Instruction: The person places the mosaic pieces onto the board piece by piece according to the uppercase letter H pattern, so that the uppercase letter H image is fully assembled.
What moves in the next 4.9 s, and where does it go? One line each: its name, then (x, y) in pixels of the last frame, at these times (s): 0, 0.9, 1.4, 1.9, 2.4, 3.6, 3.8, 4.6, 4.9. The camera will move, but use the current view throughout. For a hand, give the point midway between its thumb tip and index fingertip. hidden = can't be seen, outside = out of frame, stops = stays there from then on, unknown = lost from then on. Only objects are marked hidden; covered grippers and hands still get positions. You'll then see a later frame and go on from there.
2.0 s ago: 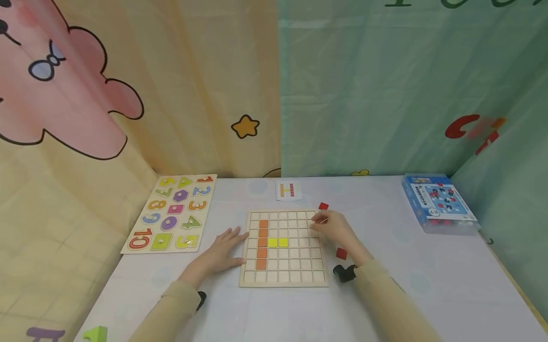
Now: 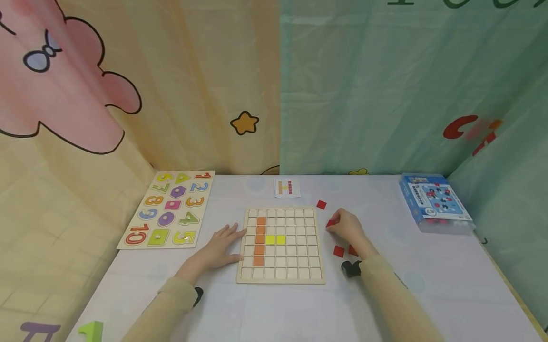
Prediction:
red square mosaic tile: (331, 223) (314, 214) (295, 212) (290, 219) stops
right hand: (330, 227) (313, 216) (293, 214) (288, 219) (288, 220) (350, 236) (353, 239) (351, 248) (351, 250)

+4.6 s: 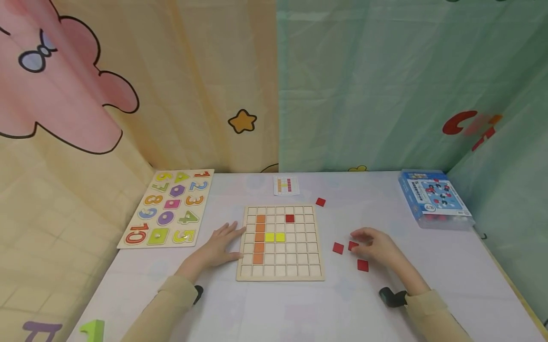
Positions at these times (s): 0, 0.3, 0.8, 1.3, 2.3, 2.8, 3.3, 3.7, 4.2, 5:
red square mosaic tile: (353, 246) (353, 246) (354, 245) (352, 242) (294, 226) (290, 227) stops
right hand: (351, 245) (350, 247) (353, 250) (350, 244) (292, 224) (288, 227) (287, 229) (290, 228) (327, 230) (338, 244)

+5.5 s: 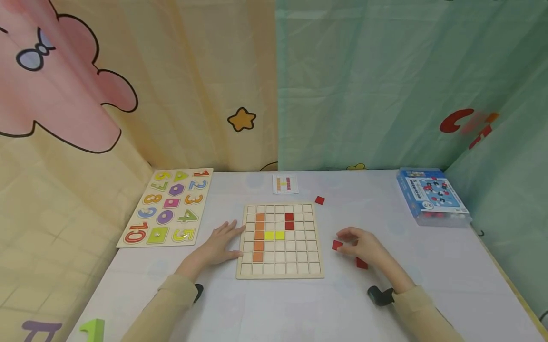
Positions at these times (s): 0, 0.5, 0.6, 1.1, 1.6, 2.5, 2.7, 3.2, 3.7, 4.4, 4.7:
red square mosaic tile: (337, 245) (337, 245) (337, 245) (338, 245) (338, 244) (292, 231) (291, 233) stops
right hand: (335, 244) (333, 248) (334, 249) (336, 250) (336, 247) (289, 232) (288, 234) (286, 235) (293, 234) (355, 247) (357, 254)

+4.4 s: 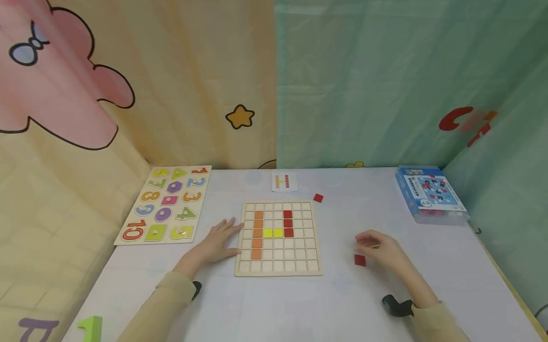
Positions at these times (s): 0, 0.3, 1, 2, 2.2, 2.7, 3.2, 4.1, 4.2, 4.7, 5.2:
red square mosaic tile: (360, 259) (360, 259) (360, 259) (345, 247) (327, 234) (294, 231) (289, 241) stops
right hand: (353, 245) (356, 252) (357, 261) (342, 250) (324, 237) (290, 235) (286, 243) (286, 243) (286, 243) (303, 224) (319, 198)

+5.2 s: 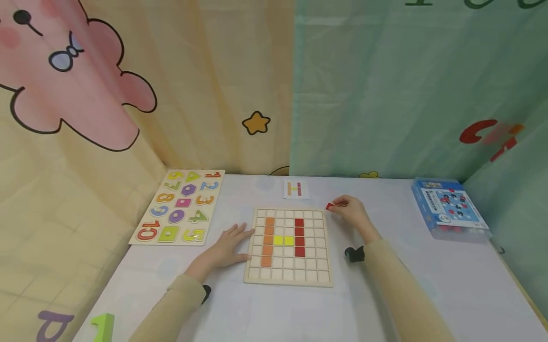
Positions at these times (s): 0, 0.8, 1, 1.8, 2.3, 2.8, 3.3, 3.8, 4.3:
red square mosaic tile: (330, 206) (331, 205) (331, 206) (332, 206) (329, 210) (308, 244) (300, 260) stops
right hand: (331, 207) (331, 206) (330, 206) (332, 209) (328, 213) (306, 248) (298, 264) stops

